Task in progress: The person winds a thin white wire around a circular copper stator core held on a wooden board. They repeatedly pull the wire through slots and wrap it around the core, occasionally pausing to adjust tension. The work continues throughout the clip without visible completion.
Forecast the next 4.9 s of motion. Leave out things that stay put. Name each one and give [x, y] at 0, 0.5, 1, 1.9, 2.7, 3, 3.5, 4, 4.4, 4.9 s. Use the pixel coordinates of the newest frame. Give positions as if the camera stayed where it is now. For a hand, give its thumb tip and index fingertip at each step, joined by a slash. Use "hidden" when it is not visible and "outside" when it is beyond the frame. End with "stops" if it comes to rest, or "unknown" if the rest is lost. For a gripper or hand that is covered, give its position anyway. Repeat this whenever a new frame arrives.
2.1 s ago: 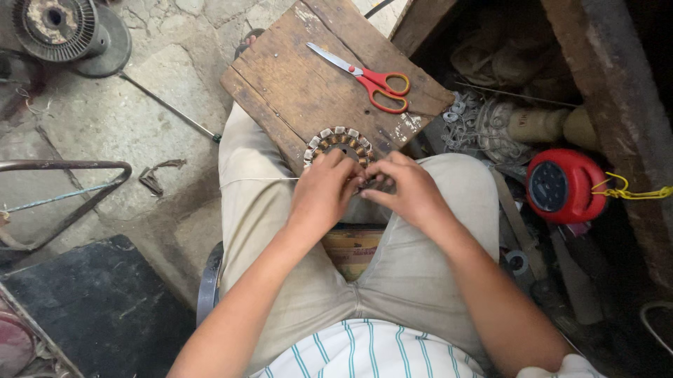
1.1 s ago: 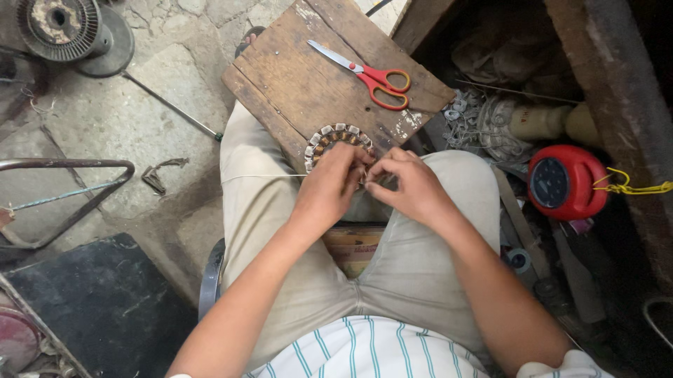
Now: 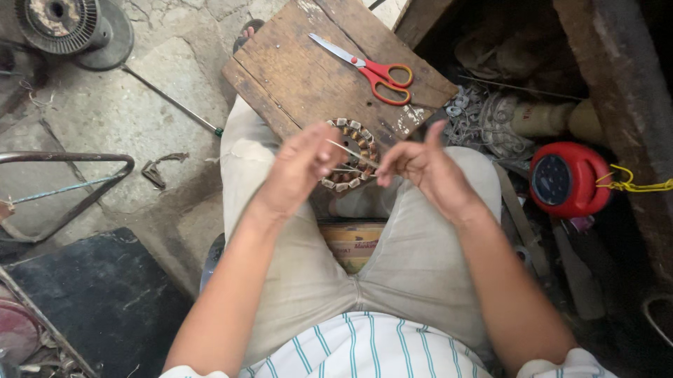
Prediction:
thin white winding string: [350, 153] [212, 112] [274, 147] [285, 147] [286, 146] [341, 162] [333, 128] [211, 94] [295, 147] [294, 146]
left hand: [321, 127]/[323, 155] [140, 77]/[138, 60] [219, 118]/[205, 116] [360, 164]/[356, 160] [363, 163]/[359, 157] [340, 130]/[342, 135] [285, 108]/[294, 98] [183, 81]/[164, 61] [265, 117]/[232, 88] [362, 180]/[365, 172]
right hand: [444, 125]/[385, 171] [477, 125]/[446, 167] [375, 182]/[377, 174] [372, 182]/[374, 171] [373, 169]/[379, 133] [370, 187]/[360, 154] [410, 160]/[398, 180] [447, 126]/[465, 86] [374, 182]/[377, 174] [384, 156]/[386, 147]

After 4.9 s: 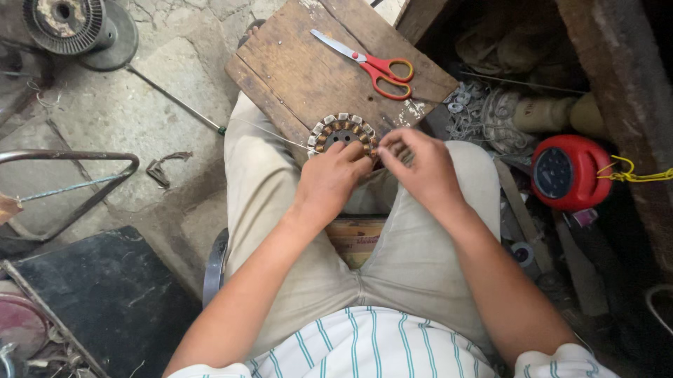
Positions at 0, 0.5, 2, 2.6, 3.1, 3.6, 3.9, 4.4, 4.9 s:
thin white winding string: [292, 143] [289, 141] [292, 145] [337, 140] [355, 149] [289, 108] [267, 129] [336, 120] [338, 123]
left hand: [362, 176]/[365, 168] [358, 182]/[359, 163] [358, 160]/[360, 144] [340, 129]/[339, 119] [352, 146]/[353, 133] [237, 86]/[233, 86] [223, 93]/[190, 61] [362, 176]/[365, 166] [356, 166]/[350, 156]
right hand: [384, 152]/[386, 143] [372, 178]/[371, 171] [381, 156]/[372, 156] [366, 177]/[368, 166] [379, 148]/[376, 144] [396, 154]/[389, 166] [391, 160]/[381, 166] [392, 141]/[392, 129] [373, 178]/[375, 168]

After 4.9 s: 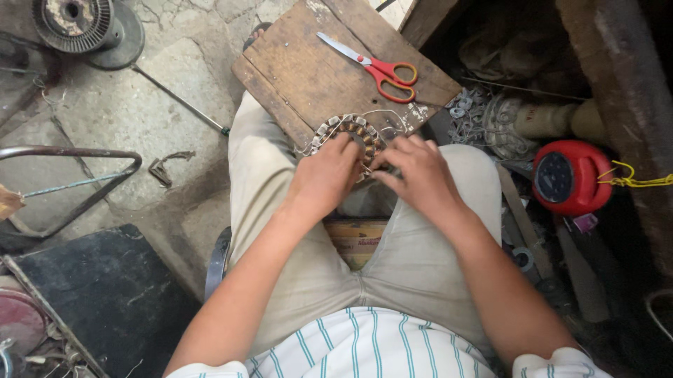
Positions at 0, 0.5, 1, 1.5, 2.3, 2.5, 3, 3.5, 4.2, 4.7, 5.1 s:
thin white winding string: [342, 122] [340, 121] [358, 160] [258, 102] [235, 95] [231, 92] [242, 75] [252, 68] [248, 69] [327, 139] [250, 107]
left hand: [359, 165]/[353, 156] [364, 177]/[364, 168] [338, 131]/[335, 161] [142, 70]/[157, 51] [218, 89]/[215, 81] [243, 88]/[221, 91] [222, 86]/[216, 83] [364, 182]/[369, 159] [363, 185]/[365, 151] [287, 112]/[305, 138] [147, 61]/[155, 34]
right hand: [376, 178]/[378, 168] [377, 170]/[376, 171] [389, 169]/[393, 175] [388, 175]/[385, 188] [376, 180]/[379, 170] [369, 177]/[377, 171] [374, 179]/[376, 170] [385, 156]/[387, 150] [375, 183]/[377, 172] [380, 172]/[380, 187] [403, 162]/[398, 173]

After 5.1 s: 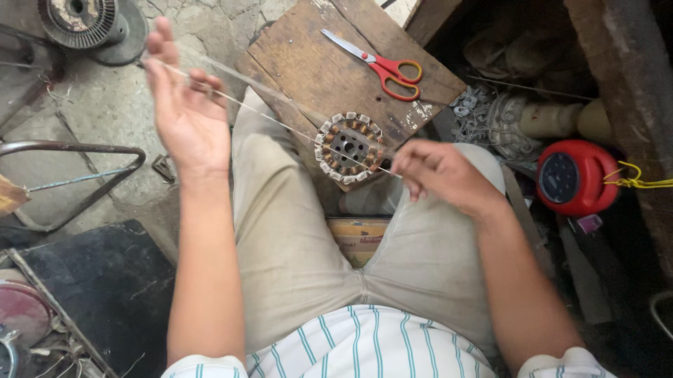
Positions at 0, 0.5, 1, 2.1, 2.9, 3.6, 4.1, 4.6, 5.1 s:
thin white winding string: [252, 108] [247, 124] [288, 118] [291, 137] [302, 144] [265, 98] [241, 127] [279, 110] [283, 110]
left hand: [152, 61]/[161, 36] [191, 81]/[202, 76] [328, 148]/[322, 142] [362, 203]/[358, 193] [360, 203]/[356, 190] [155, 77]/[159, 57] [210, 100]/[199, 94] [350, 172]/[351, 149] [375, 178]/[365, 191]
right hand: [404, 165]/[398, 176] [389, 168]/[391, 160] [360, 196]/[369, 183] [372, 189]/[377, 183] [386, 174]/[377, 187] [427, 148]/[421, 166] [380, 177]/[381, 167] [380, 158]/[382, 150] [379, 163]/[381, 155]

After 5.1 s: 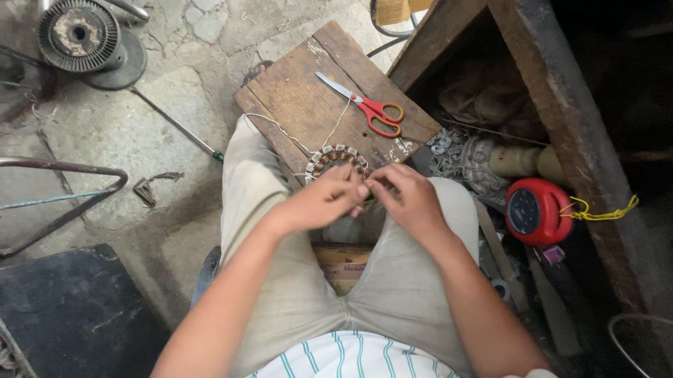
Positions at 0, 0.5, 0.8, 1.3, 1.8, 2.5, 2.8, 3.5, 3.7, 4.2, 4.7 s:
thin white winding string: [286, 133] [284, 117] [262, 138] [253, 108] [272, 102] stops
left hand: [367, 197]/[357, 210] [184, 92]/[192, 72] [161, 89]/[147, 63] [239, 116]/[236, 113] [326, 167]/[317, 143] [352, 198]/[364, 186] [357, 191]/[356, 180] [358, 197]/[364, 183] [355, 193]/[359, 184] [358, 196]/[359, 190] [353, 187]/[352, 180]
right hand: [370, 184]/[371, 177] [440, 181]/[412, 205] [434, 250]/[435, 262] [366, 206]/[369, 201] [353, 204]/[359, 201] [378, 182]/[380, 175] [374, 187]/[375, 181] [379, 168]/[380, 167] [375, 187]/[376, 179] [368, 182]/[369, 181] [370, 192]/[368, 191]

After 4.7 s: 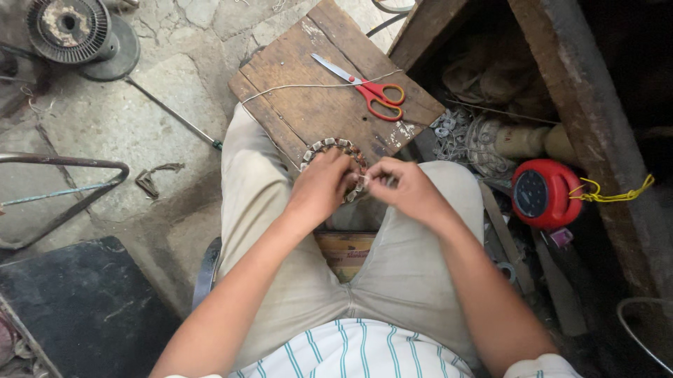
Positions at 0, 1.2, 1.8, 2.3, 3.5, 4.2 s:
thin white winding string: [266, 91] [299, 142] [228, 96] [264, 149] stops
left hand: [353, 178]/[352, 171] [201, 92]/[230, 86] [107, 78]/[95, 63] [229, 118]/[213, 110] [349, 182]/[353, 176] [346, 160]/[344, 153]
right hand: [370, 183]/[369, 183] [382, 187]/[376, 189] [486, 147]/[461, 169] [369, 188]/[374, 182] [364, 183]/[368, 180] [369, 189]/[370, 180]

